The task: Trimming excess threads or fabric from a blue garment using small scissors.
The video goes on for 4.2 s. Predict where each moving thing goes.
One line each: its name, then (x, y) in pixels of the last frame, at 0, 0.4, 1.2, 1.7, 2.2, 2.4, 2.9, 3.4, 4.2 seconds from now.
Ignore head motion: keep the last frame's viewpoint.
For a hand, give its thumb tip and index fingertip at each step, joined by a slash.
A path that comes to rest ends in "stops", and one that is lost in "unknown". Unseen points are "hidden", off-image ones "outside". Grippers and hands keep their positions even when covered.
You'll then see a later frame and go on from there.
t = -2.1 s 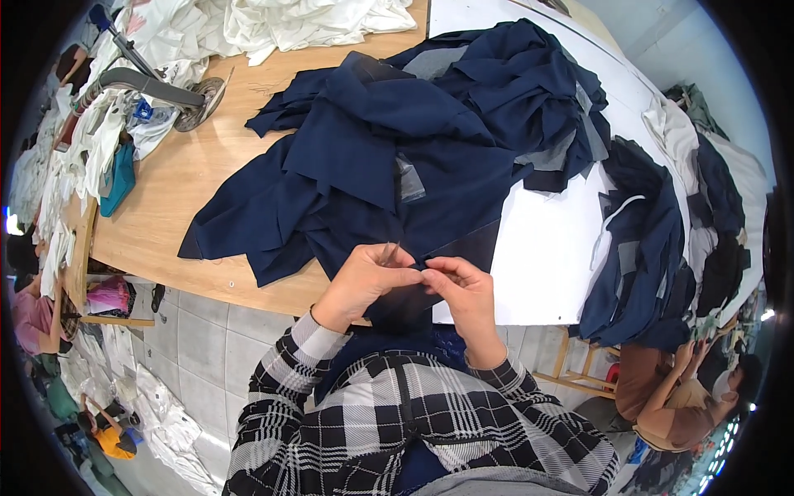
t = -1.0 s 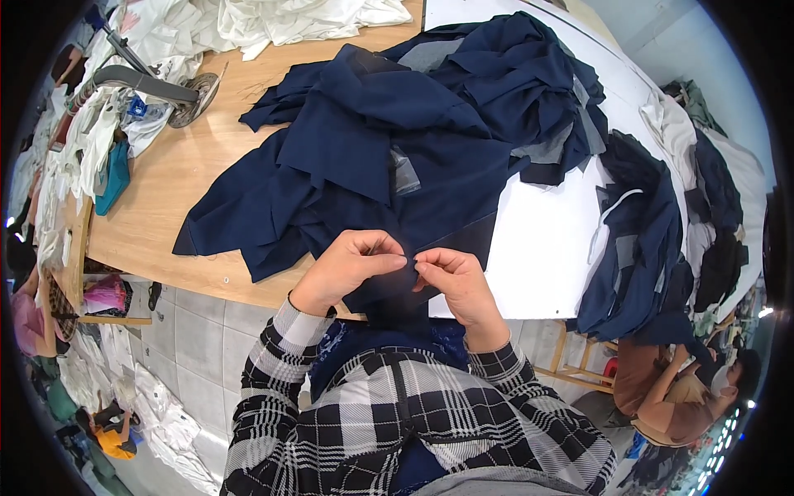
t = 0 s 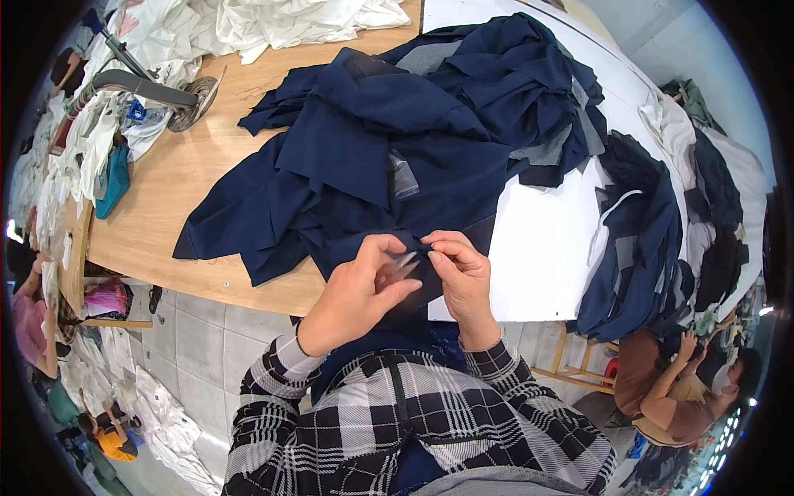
navy blue garment with dark panels: (399, 195) (400, 194) (401, 196) (399, 194) (393, 192) (390, 189) (384, 181) (381, 182) (392, 150)
left hand: (412, 284)/(395, 249) (418, 278)/(402, 250) (422, 280)/(406, 256) (409, 265)/(408, 230) (367, 227)/(370, 221) (372, 280)/(370, 252) (204, 288)/(197, 269) (175, 273)/(177, 265) (383, 299)/(375, 292)
right hand: (432, 254)/(429, 246) (431, 259)/(427, 250) (430, 263)/(427, 253) (424, 260)/(419, 253) (428, 241)/(427, 217) (462, 255)/(463, 243) (477, 214)/(489, 198) (528, 171)/(527, 167) (557, 27)/(552, 25)

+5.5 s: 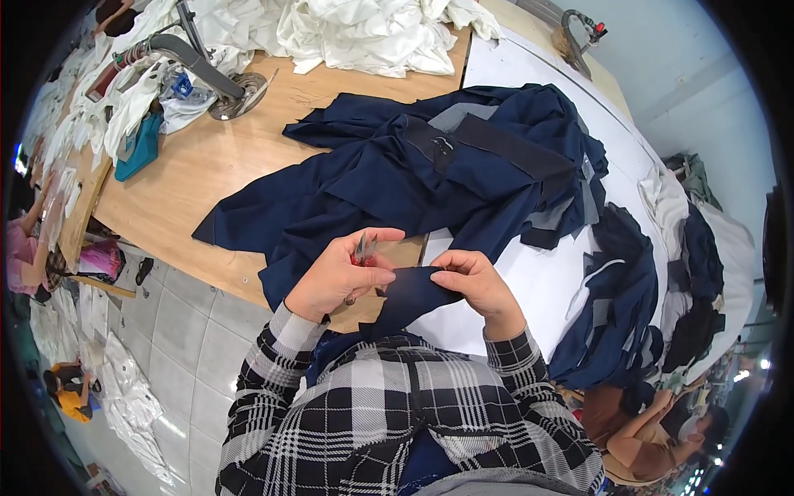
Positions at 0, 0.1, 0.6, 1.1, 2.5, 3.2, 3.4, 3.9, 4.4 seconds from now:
small thread snips: (362, 250) (365, 252) (372, 274) (377, 291) (413, 260) (422, 254) (421, 252) (423, 249) (438, 279)
navy blue garment with dark panels: (409, 188) (410, 189) (410, 189) (409, 193) (425, 193) stops
left hand: (391, 278)/(398, 237) (394, 278)/(399, 237) (403, 289)/(413, 267) (398, 279)/(403, 264) (438, 273)/(439, 251) (449, 260)/(446, 273) (445, 258)/(444, 269) (447, 269)/(441, 254) (436, 298)/(431, 269)
right hand: (433, 277)/(426, 271) (432, 279)/(425, 271) (457, 260)/(455, 250) (429, 358)/(425, 353) (473, 276)/(469, 274) (466, 289)/(465, 278) (464, 286)/(466, 276) (456, 291)/(449, 269) (453, 290)/(450, 260)

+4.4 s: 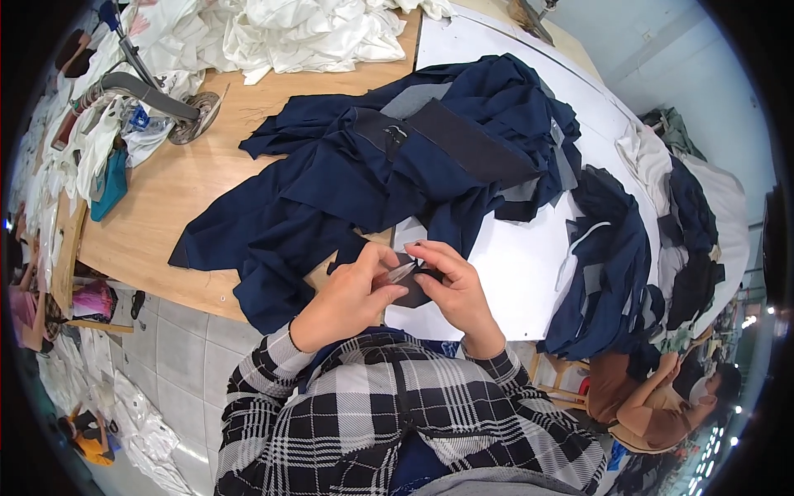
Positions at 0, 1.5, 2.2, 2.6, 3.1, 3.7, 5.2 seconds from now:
small thread snips: (399, 272) (393, 251) (375, 244) (380, 247) (387, 250) (394, 253) hidden
left hand: (400, 292)/(391, 262) (419, 272)/(418, 265) (404, 260)/(406, 258) (413, 277)/(417, 264) (426, 271)/(421, 255) (421, 261)/(419, 260) (407, 268)/(404, 248)
right hand: (420, 281)/(410, 249) (495, 287)/(499, 256) (437, 261)/(433, 255) (446, 251)/(441, 242) (462, 252)/(453, 242) (447, 269)/(454, 234) (449, 276)/(438, 275)

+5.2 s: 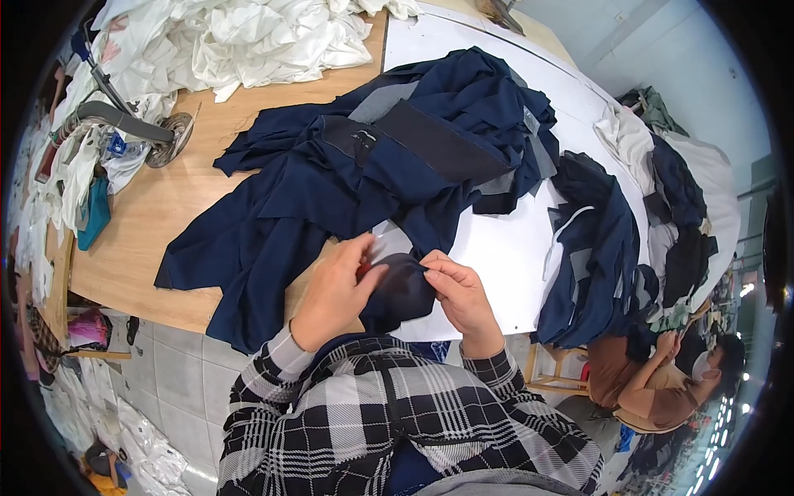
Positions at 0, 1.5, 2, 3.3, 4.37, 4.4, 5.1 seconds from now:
small thread snips: hidden (388, 249) hidden (402, 280) (405, 282) (405, 282) (395, 268)
left hand: (384, 273)/(379, 253) (408, 274)/(404, 274) (393, 271)/(387, 242) (412, 294)/(400, 274) (411, 297)/(401, 283) (411, 299)/(401, 283) (419, 284)/(413, 278)
right hand: (427, 277)/(416, 277) (418, 301)/(417, 296) (429, 271)/(422, 270) (423, 280)/(420, 275) (420, 283)/(418, 280) (421, 283)/(418, 281) (427, 285)/(427, 282)

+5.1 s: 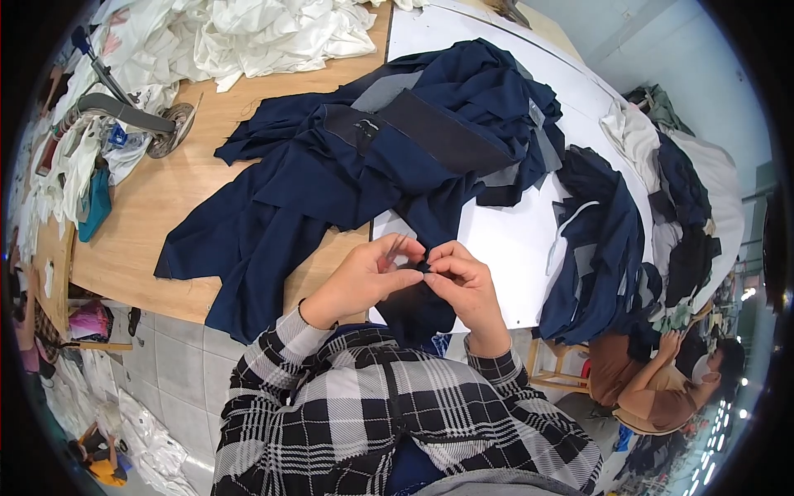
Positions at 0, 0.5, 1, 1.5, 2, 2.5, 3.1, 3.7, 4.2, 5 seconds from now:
small thread snips: (396, 259) (398, 255) (380, 244) (391, 261) (411, 269) (412, 270) (409, 269) (409, 271) (396, 267) (370, 252)
left hand: (420, 276)/(415, 270) (415, 271)/(410, 265) (404, 259)/(403, 262) (396, 281)/(391, 244) (415, 287)/(405, 263) (415, 289)/(405, 266) (416, 286)/(406, 265) (416, 287)/(406, 273) (411, 279)/(412, 256) (398, 267)/(402, 257)
right hand: (428, 277)/(429, 274) (423, 272)/(424, 266) (418, 275)/(415, 275) (432, 260)/(427, 253) (430, 266)/(425, 258) (430, 269)/(424, 260) (427, 270)/(421, 261) (427, 273)/(422, 265) (423, 276)/(419, 272) (423, 267)/(421, 258)

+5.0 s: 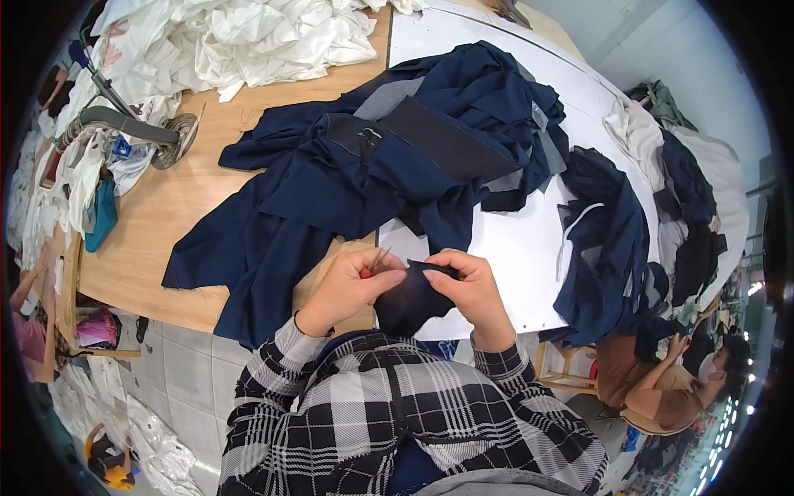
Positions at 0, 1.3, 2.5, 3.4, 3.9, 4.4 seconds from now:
small thread snips: (375, 263) (397, 262) (374, 253) (379, 232) (384, 242) (399, 261)
left hand: (403, 277)/(406, 267) (409, 274)/(410, 266) (401, 254)/(401, 253) (404, 239)/(401, 249) (399, 255)/(392, 224) (408, 274)/(392, 253)
right hand: (427, 276)/(425, 268) (425, 277)/(420, 274) (422, 269)/(418, 265) (420, 270)/(417, 266) (424, 268)/(417, 248) (423, 272)/(416, 249)

